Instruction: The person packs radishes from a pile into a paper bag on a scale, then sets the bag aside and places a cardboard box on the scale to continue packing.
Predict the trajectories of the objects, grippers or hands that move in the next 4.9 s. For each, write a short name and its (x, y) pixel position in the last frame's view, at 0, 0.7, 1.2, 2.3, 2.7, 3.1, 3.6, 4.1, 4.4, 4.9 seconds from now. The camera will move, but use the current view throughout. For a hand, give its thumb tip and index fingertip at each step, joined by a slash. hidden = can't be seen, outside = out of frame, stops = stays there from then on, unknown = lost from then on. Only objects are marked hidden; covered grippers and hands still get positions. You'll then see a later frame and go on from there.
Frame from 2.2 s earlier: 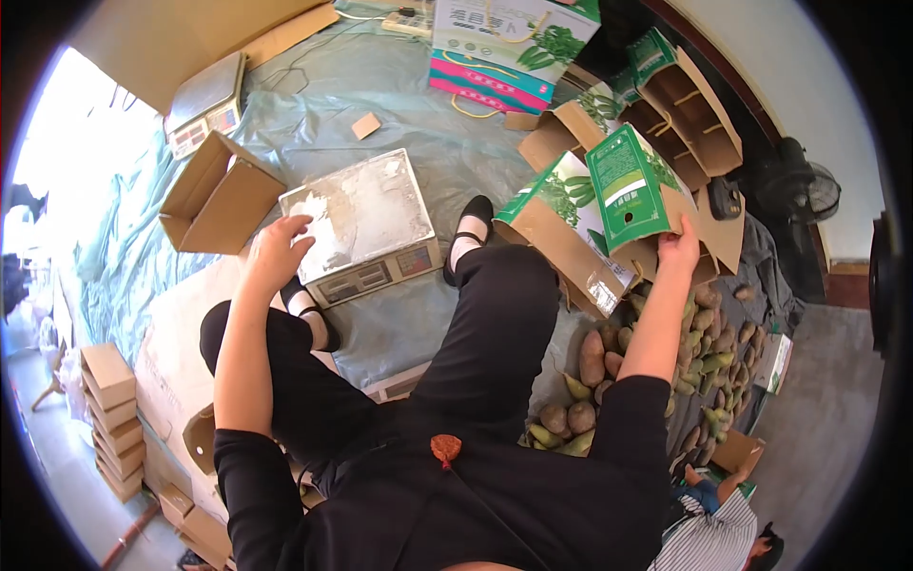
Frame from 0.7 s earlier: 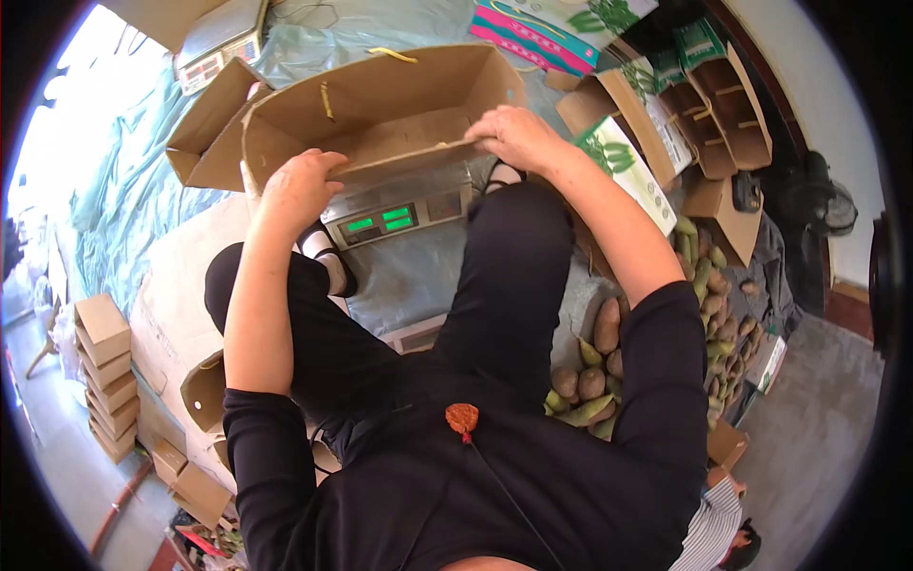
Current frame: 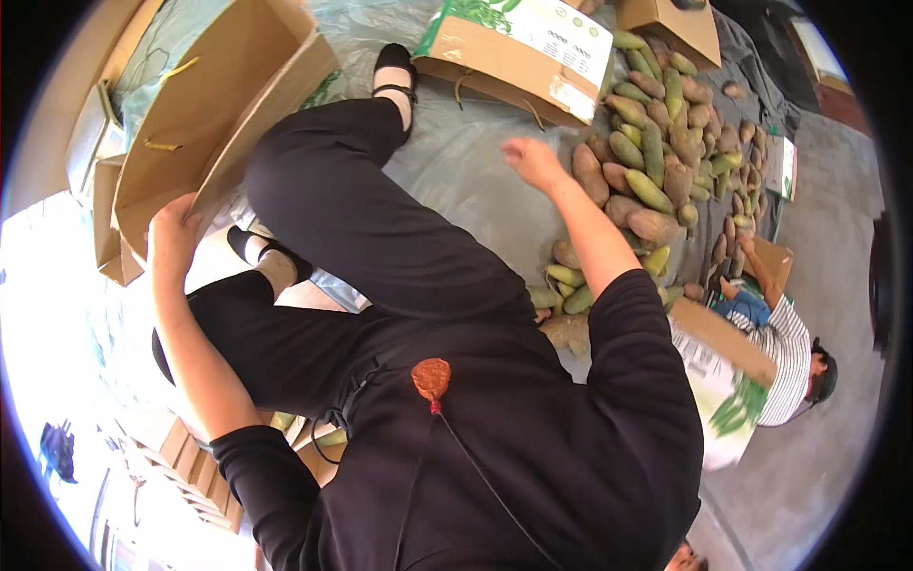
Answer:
green-printed paper bag with yellow handles: (221, 128) (225, 118) (222, 114) (220, 126) (217, 127) (203, 141) (200, 145) (207, 143) (214, 145) (224, 127)
plump brown radish: hidden hidden hidden hidden hidden (498, 193) outside (260, 116) (269, 89) (269, 89)
right hand: (509, 160)/(503, 150) (477, 251)/(477, 243) (513, 309)/(502, 287) (516, 280)/(514, 262) (512, 274)/(514, 263) (498, 207)/(510, 184) (282, 34)/outside (277, 101)/(261, 86) (354, 58)/(341, 42) (484, 288)/(481, 279)

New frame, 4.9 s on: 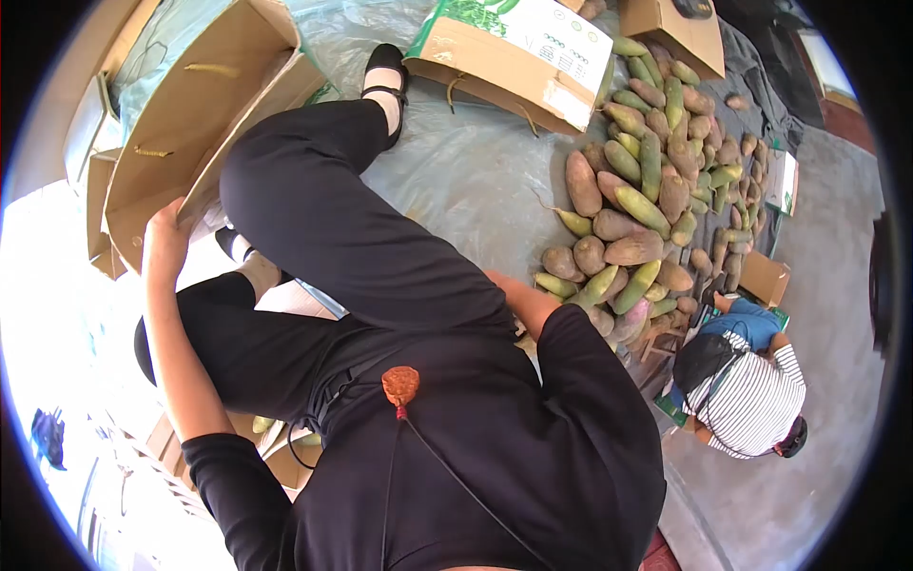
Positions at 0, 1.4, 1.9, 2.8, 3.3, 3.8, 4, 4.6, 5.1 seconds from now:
green-printed paper bag with yellow handles: (207, 128) (203, 132) (189, 139) (182, 153) (206, 128) (209, 121) (208, 121) (197, 132) (192, 139)
green radish: hidden (510, 259) (488, 127) (230, 154) stops
brown radish: (633, 250) (633, 250) (633, 250) (633, 250) (633, 250) (620, 252) (621, 251) (617, 233) (550, 91)
right hand: (469, 295)/(466, 286) (519, 225)/(520, 211) (505, 142)/(510, 122) (167, 92)/(153, 88) (497, 188)/(494, 182) (643, 232)/(665, 229) (639, 238)/(666, 235) (617, 229)/(645, 210) (536, 104)/(571, 55)

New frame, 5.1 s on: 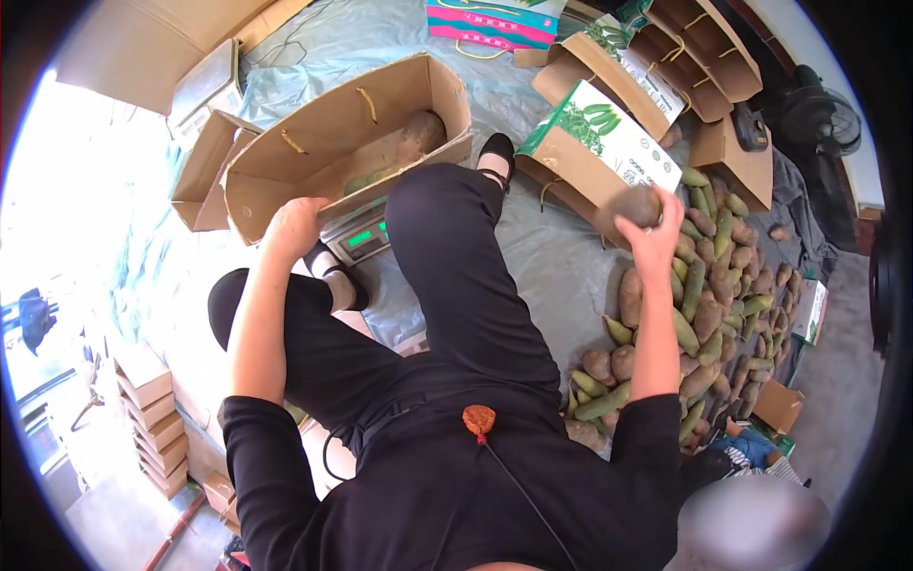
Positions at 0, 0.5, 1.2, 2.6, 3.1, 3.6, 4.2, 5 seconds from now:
green-printed paper bag with yellow handles: (347, 150) (313, 159) (357, 146) (363, 140) (366, 137) (356, 139) (345, 143) (337, 142)
brown radish: (629, 213) (339, 122) (365, 151) stops
brown radish: hidden hidden hidden hidden hidden hidden (513, 277) (343, 150)
right hand: (623, 223)/(655, 189) (364, 134)/(332, 98) (500, 151)/(498, 138) (481, 266)/(472, 244) (466, 268)/(453, 252) (449, 301)/(445, 282) (516, 279)/(517, 276) (348, 159)/(358, 136)

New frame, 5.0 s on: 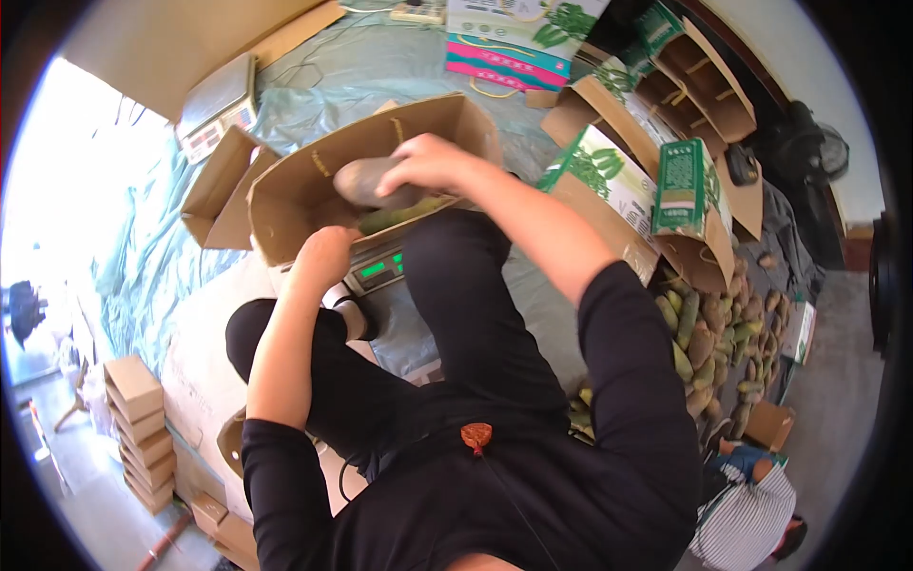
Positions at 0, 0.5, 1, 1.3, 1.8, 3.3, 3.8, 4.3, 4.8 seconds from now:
green-printed paper bag with yellow handles: (371, 174) (376, 178) (393, 176) (393, 179) (394, 174) (377, 175) (397, 175) (397, 179) (393, 173)
brown radish: (371, 181) (347, 210) stops
long green radish: (682, 361) (682, 361) (682, 361) (682, 361) (680, 359) (414, 149) (394, 165) stops
right hand: (389, 193)/(394, 171) (481, 165)/(475, 152) (585, 338)/(591, 331) (642, 337)/(647, 338) (664, 327)/(670, 334) (532, 178)/(521, 155) (551, 327)/(548, 321) (617, 392)/(617, 384) (601, 405)/(600, 389)

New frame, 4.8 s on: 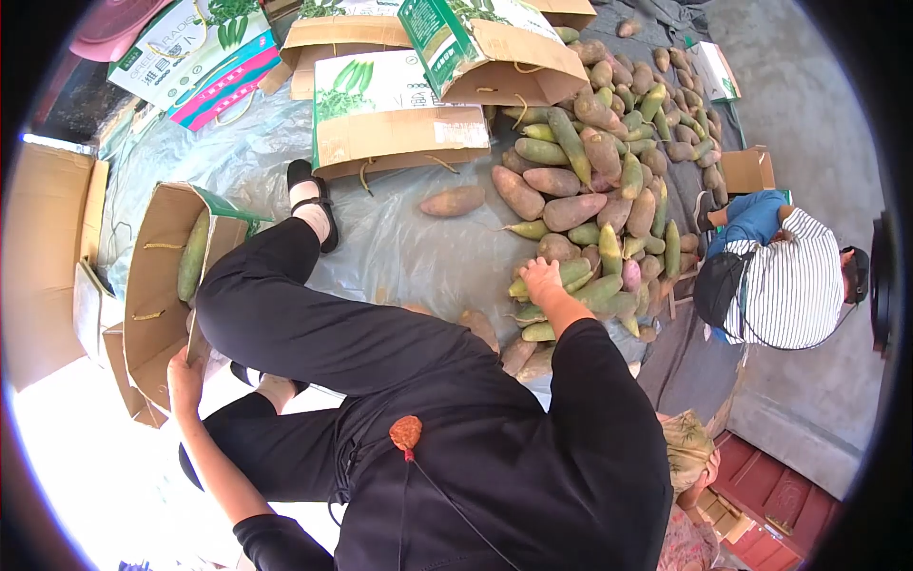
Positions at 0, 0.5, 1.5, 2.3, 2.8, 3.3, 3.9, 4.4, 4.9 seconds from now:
long green radish: (553, 277) (499, 264) (153, 251) (202, 266) stops
yellow-green radish: (611, 250) (611, 250) (611, 250) (611, 250) (581, 270) (549, 292) (313, 133) (172, 300) (186, 303)
reddish-brown radish: hidden hidden hidden hidden hidden hidden (376, 301) (389, 285) (395, 278)
left hand: (199, 361)/(198, 346) (196, 364)/(198, 351) (193, 374)/(191, 361) (197, 369)/(193, 355) (198, 366)/(193, 350) (201, 367)/(196, 354) (194, 376)/(191, 366) stops
right hand: (535, 288)/(524, 273) (508, 275)/(503, 250) (145, 234)/(141, 207) (486, 257)/(482, 248) (592, 237)/(597, 222) (543, 244)/(543, 240) (296, 152)/(293, 106) (144, 263)/(142, 230) (398, 243)/(394, 237)

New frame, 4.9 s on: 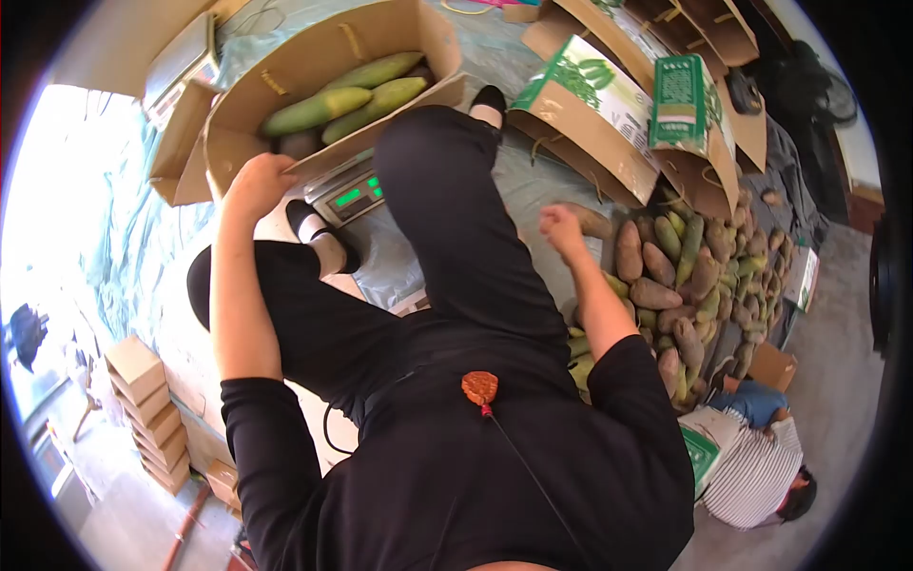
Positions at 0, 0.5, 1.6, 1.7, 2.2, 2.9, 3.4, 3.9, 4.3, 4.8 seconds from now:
green-printed paper bag with yellow handles: (331, 97) (337, 91) (334, 95) (334, 95) (334, 95) (320, 93) (312, 107) (228, 174) (211, 326) (313, 394)
reddish-brown radish: (531, 245) (514, 242) hidden hidden hidden (481, 216) (481, 216) hidden hidden hidden
left hand: (293, 181)/(292, 174) (302, 171)/(302, 148) (296, 150)/(290, 135) (295, 151)/(292, 134) (248, 131)/(240, 110) (215, 155)/(206, 153) (227, 163)/(228, 156) (194, 233)/(198, 228) (217, 374)/(219, 371) (269, 443)/(269, 439)
right hand: (541, 220)/(539, 213) (526, 262)/(524, 256) (527, 262)/(527, 260) (527, 267)/(526, 262) (536, 169)/(534, 162) (437, 32)/(437, 22) (424, 33)/(426, 34) (288, 46)/(298, 35) (198, 257)/(202, 221) (273, 359)/(271, 340)

